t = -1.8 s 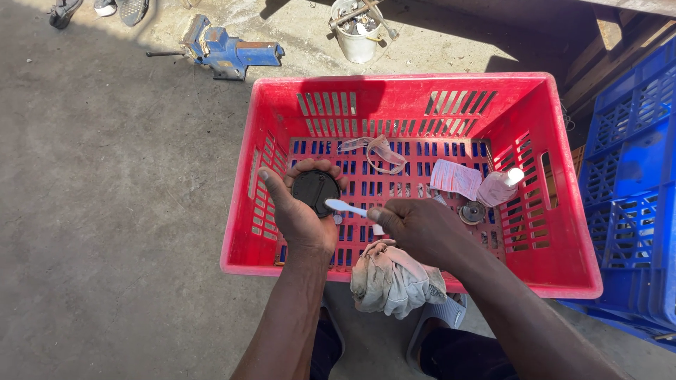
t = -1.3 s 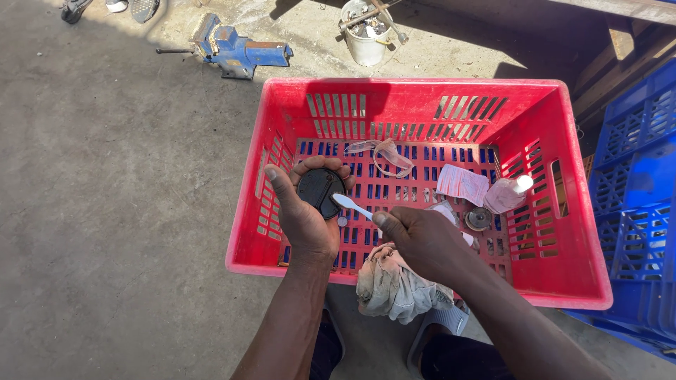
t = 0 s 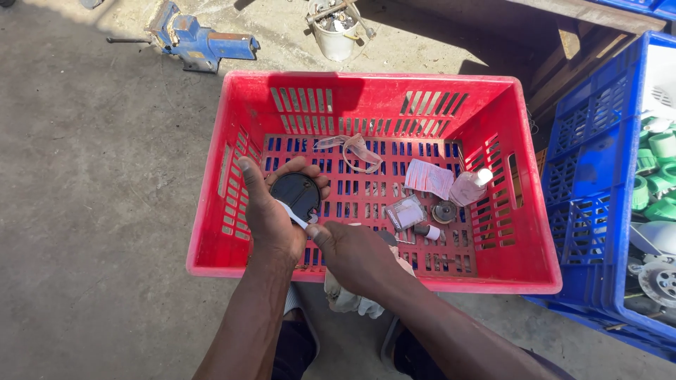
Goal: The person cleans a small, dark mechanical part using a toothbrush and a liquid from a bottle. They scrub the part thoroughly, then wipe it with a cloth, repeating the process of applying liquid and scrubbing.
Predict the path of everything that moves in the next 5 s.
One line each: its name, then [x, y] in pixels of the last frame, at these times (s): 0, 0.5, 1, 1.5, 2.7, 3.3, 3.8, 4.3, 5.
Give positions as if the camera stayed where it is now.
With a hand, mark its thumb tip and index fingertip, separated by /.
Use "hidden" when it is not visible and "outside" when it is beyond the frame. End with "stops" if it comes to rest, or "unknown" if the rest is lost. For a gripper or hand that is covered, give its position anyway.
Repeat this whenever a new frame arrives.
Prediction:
black round cover plate: [295, 196] [293, 198] [310, 201] [308, 194] [342, 198] hidden hidden hidden hidden
white and purple toothbrush: [308, 227] [328, 197] [415, 201] [424, 219] stops
dirty white cloth: [357, 290] [357, 290] [357, 290] [341, 283] [351, 275] [309, 278] [316, 268] [318, 281] [352, 282]
left hand: [237, 167]/[304, 160] [248, 163]/[305, 161] [271, 161]/[325, 163] [271, 159]/[323, 158] [301, 186]/[359, 156] [276, 166]/[337, 147] [314, 170]/[333, 196] [295, 161]/[318, 196] [288, 166]/[327, 193]
right hand: [315, 221]/[326, 256] [332, 200]/[343, 232] [437, 214]/[444, 209] [375, 250]/[398, 259] [359, 185]/[368, 187] [341, 204]/[341, 206] [340, 211]/[335, 224] [327, 230]/[340, 244] [344, 213]/[345, 229]

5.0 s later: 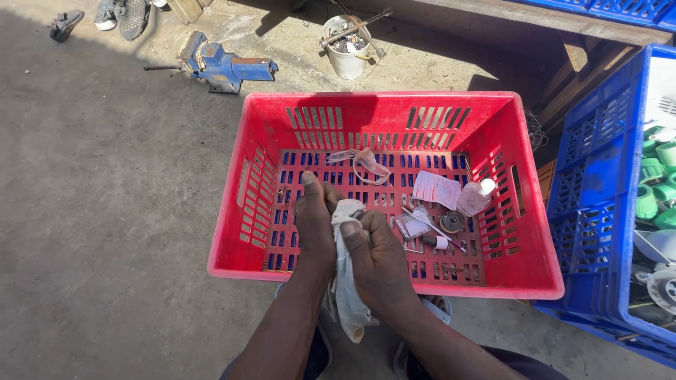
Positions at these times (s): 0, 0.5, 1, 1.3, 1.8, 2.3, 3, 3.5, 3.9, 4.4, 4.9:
black round cover plate: hidden hidden [322, 197] [348, 207] hidden hidden [356, 199] [342, 206] [329, 196] [326, 216] [334, 209]
dirty white cloth: [349, 269] [345, 268] [338, 262] [360, 258] [365, 271] [357, 270] [371, 260] [358, 268] [345, 266] [360, 272] [348, 273]
left hand: [305, 180]/[340, 205] [336, 182]/[352, 192] [301, 170]/[319, 185] [339, 187]/[354, 179] [341, 194]/[367, 190] [337, 194]/[368, 183] [341, 188]/[347, 167] [322, 186]/[349, 174] [308, 183]/[343, 180] [288, 179]/[338, 180] [293, 183]/[345, 184]
right hand: [355, 223]/[356, 238] [355, 196]/[350, 211] [349, 214]/[358, 223] [367, 191]/[378, 193] [360, 197]/[364, 199] [356, 199]/[363, 203] [368, 178]/[363, 185] [355, 195]/[365, 192] [333, 219]/[339, 215] [374, 213]/[366, 220] [341, 224]/[348, 217]

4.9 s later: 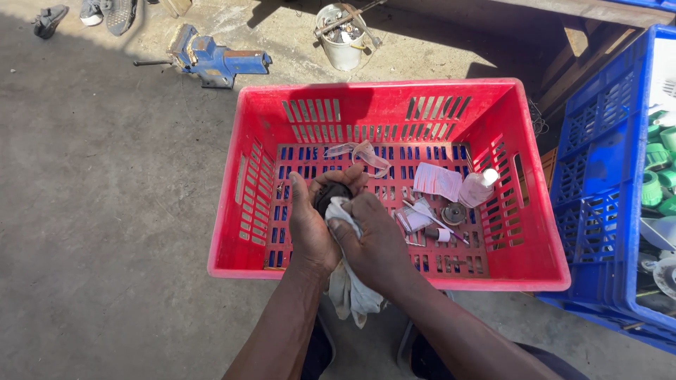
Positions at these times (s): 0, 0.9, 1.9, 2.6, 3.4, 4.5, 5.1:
black round cover plate: [333, 201] [339, 197] [346, 201] [324, 201] [328, 208] [340, 211] [358, 226]
dirty white cloth: [350, 266] [365, 257] [372, 253] [344, 276] [355, 268] [383, 245] [370, 258]
left hand: [290, 175]/[343, 174] [309, 183]/[358, 166] [325, 176]/[359, 182] [283, 173]/[335, 160] [328, 196]/[336, 154] [312, 176]/[360, 149] [351, 179]/[375, 163]
right hand: [340, 216]/[347, 208] [353, 206]/[352, 206] [366, 200]/[363, 207] [332, 232]/[341, 245] [340, 218]/[341, 214] [408, 181]/[406, 178] [363, 185]/[365, 189]

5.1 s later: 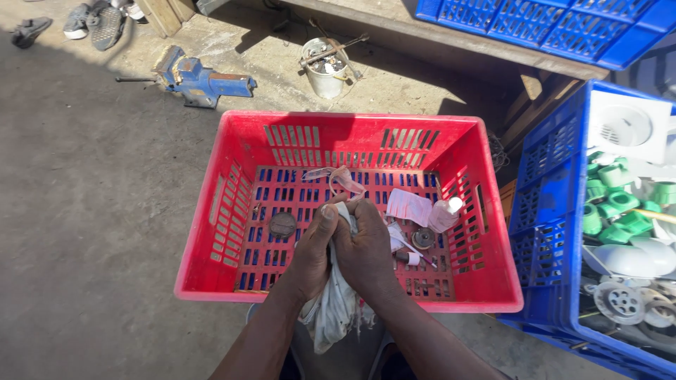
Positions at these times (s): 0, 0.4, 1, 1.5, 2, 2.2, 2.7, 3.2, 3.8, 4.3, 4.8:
black round cover plate: [325, 258] [336, 266] outside hidden hidden hidden hidden hidden hidden hidden hidden
dusty dark round cover plate: [282, 225] [282, 225] [282, 225] [282, 225] [271, 233] [292, 217] [329, 208] [328, 211] [309, 215] [303, 215] [307, 219]
dirty white cloth: [335, 290] [340, 308] [336, 300] [334, 294] [327, 309] [340, 326] [313, 284] [320, 295] [318, 293] [319, 290] [324, 292]
clear bottle with white cap: [445, 214] [445, 214] [445, 214] [445, 214] [445, 214] [445, 214] [445, 214] [445, 214] [437, 221] [435, 220] [430, 171]
left hand: [320, 213]/[344, 198] [319, 216]/[358, 224] [392, 274]/[385, 281] [427, 252]/[422, 263] [409, 284]/[409, 289] [362, 269]/[368, 273] [319, 209]/[336, 204] [314, 209]/[321, 206] [289, 203]/[321, 191] [285, 202]/[316, 183] [275, 199]/[326, 184]
right hand: [331, 219]/[333, 222] [339, 263]/[318, 254] outside [375, 177]/[377, 176] [282, 249]/[279, 217] [293, 234]/[304, 199] [329, 228]/[360, 176] [316, 232]/[354, 181] [442, 210]/[465, 198] [431, 217]/[437, 212] [436, 158]/[436, 150]

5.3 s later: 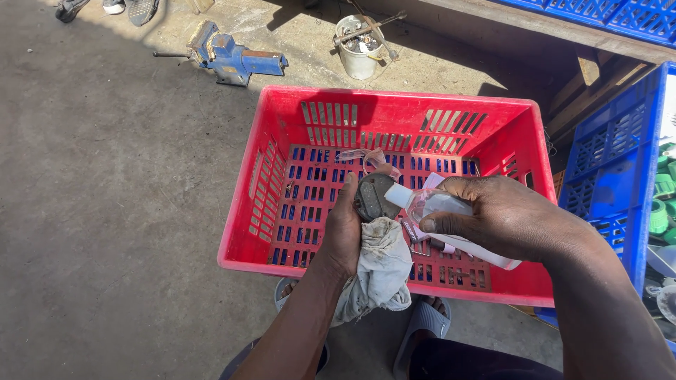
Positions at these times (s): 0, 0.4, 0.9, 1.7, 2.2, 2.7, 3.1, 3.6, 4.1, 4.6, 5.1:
dusty dark round cover plate: [377, 197] [390, 202] [392, 205] [386, 199] [392, 204] [393, 204] [380, 197] [371, 195] [372, 197] [361, 187] [336, 183]
white and purple toothbrush: [444, 231] [444, 231] [444, 231] [444, 231] [444, 231] [444, 231] [444, 231] [444, 231] [444, 231] [426, 205] [431, 195]
dirty white cloth: [378, 269] [389, 269] [391, 270] [387, 267] [392, 269] [393, 271] [380, 269] [376, 267] [374, 267] [372, 261] [376, 286]
clear bottle with white cap: [456, 224] [469, 228] [475, 229] [485, 222] [477, 224] [478, 229] [470, 202] [483, 194] stops
left hand: [348, 175]/[390, 172] [368, 183]/[403, 176] [370, 184]/[406, 178] [357, 179]/[405, 179] [364, 180]/[410, 183] [366, 179]/[411, 184] [350, 175]/[398, 174] [344, 174]/[391, 169] [348, 173]/[392, 168] [328, 166]/[377, 157] [304, 176]/[325, 157]
right hand: [425, 218]/[423, 217] [430, 220]/[436, 214] [442, 221]/[442, 211] [459, 207]/[451, 212] [448, 212]/[436, 202] [448, 216]/[439, 218] [475, 200]/[495, 195] [483, 200]/[508, 192] [435, 202]/[441, 203] [420, 202]/[434, 202] [441, 193]/[433, 189]

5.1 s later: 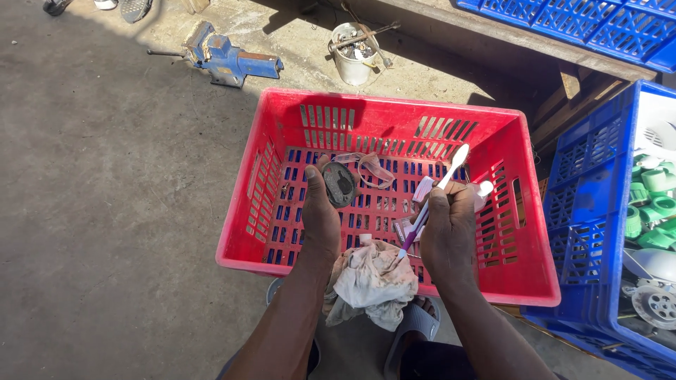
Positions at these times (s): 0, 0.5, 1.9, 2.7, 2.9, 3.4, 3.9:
dusty dark round cover plate: [338, 184] [338, 187] [349, 203] [344, 199] [345, 197] [346, 197] [348, 201]
white and purple toothbrush: [436, 193] [452, 194] [344, 189] [365, 209] [348, 211] [358, 204] [369, 202]
left hand: [307, 175]/[326, 159] [306, 177]/[340, 160] [321, 185]/[351, 172] [318, 186]/[352, 175] [322, 186]/[352, 174] [317, 184]/[346, 169] [314, 183]/[354, 170]
right hand: [440, 195]/[432, 192] [413, 195]/[400, 195] [393, 214]/[395, 222] [391, 227]/[401, 241] [372, 232]/[382, 243] [381, 223]/[389, 234] [382, 226]/[384, 234]

